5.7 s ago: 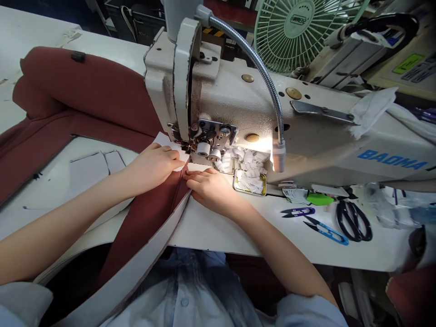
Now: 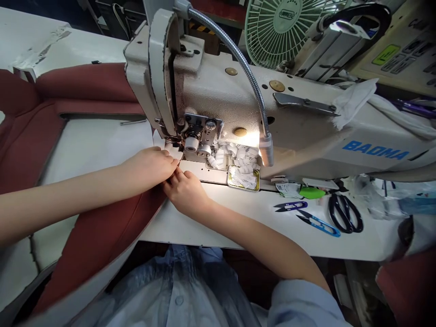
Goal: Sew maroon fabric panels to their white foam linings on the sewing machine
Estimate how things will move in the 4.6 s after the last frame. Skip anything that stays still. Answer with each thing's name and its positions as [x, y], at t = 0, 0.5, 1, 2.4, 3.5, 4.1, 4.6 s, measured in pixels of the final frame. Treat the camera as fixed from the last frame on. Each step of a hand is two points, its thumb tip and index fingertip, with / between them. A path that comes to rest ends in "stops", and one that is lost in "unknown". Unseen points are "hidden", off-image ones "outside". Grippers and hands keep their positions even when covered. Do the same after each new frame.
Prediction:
maroon fabric cover with white foam lining: [51, 114] [45, 112] [50, 111] [56, 119] [73, 118] [80, 118] [80, 118]
left hand: [165, 165]/[169, 167] [168, 160]/[170, 165] [167, 164]/[171, 166] [161, 184]/[166, 172] [167, 161]/[170, 167] stops
right hand: [169, 185]/[164, 177] [172, 184]/[169, 175] [174, 185]/[172, 178] [174, 196]/[165, 185] [172, 184]/[171, 182] [174, 180]/[172, 178] [177, 175]/[175, 175]

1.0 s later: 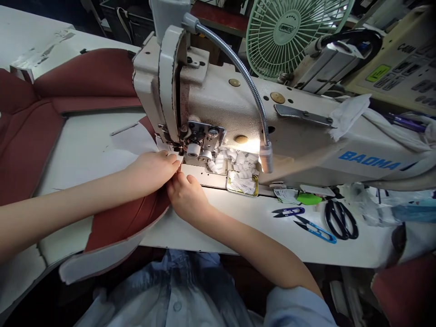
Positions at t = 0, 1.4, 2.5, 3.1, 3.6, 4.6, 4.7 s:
maroon fabric cover with white foam lining: [51, 114] [57, 122] [73, 121] [81, 120] [81, 120] stops
left hand: [166, 167]/[170, 170] [159, 188]/[166, 175] [166, 164]/[169, 170] stops
right hand: [172, 189]/[171, 182] [173, 200]/[164, 188] [171, 188]/[169, 185] [173, 184]/[171, 182] [176, 179]/[174, 179] [186, 170]/[181, 159] [186, 170]/[180, 158]

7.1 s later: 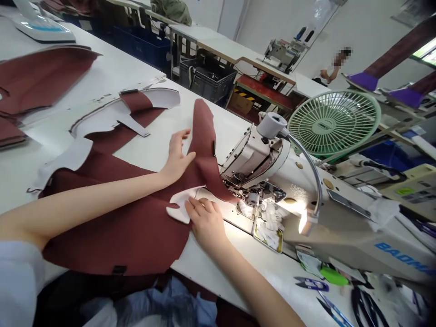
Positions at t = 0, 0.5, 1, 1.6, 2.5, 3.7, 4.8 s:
maroon fabric cover with white foam lining: [126, 204] [125, 210] [142, 204] [164, 192] [166, 186] [166, 181] [175, 165]
left hand: [195, 157]/[194, 137] [192, 189]/[193, 193] [195, 183]/[187, 192] [211, 184]/[216, 190] [213, 183]/[215, 189] [213, 203]/[217, 203] [212, 193]/[215, 197]
right hand: [195, 215]/[185, 203] [185, 221]/[181, 206] [201, 217]/[194, 206] [220, 210]/[212, 196] [218, 209]/[213, 195] [209, 218]/[206, 218] [208, 218]/[206, 211]

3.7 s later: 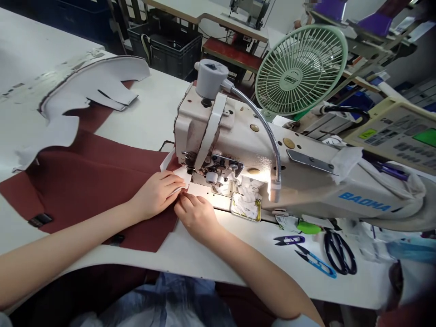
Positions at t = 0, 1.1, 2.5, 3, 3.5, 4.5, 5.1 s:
maroon fabric cover with white foam lining: [112, 177] [122, 156] [125, 150] [124, 147] [125, 147] [124, 148] [125, 143]
left hand: [179, 189]/[186, 187] [178, 178]/[185, 182] [183, 169]/[185, 174] [182, 168]/[185, 172] [182, 176]/[180, 180] [182, 180]/[184, 183] [179, 178]/[180, 181]
right hand: [180, 204]/[178, 205] [179, 205]/[176, 198] [181, 197]/[177, 188] [180, 198]/[177, 186] [178, 199]/[177, 184] [171, 204]/[173, 187] [171, 201]/[177, 181]

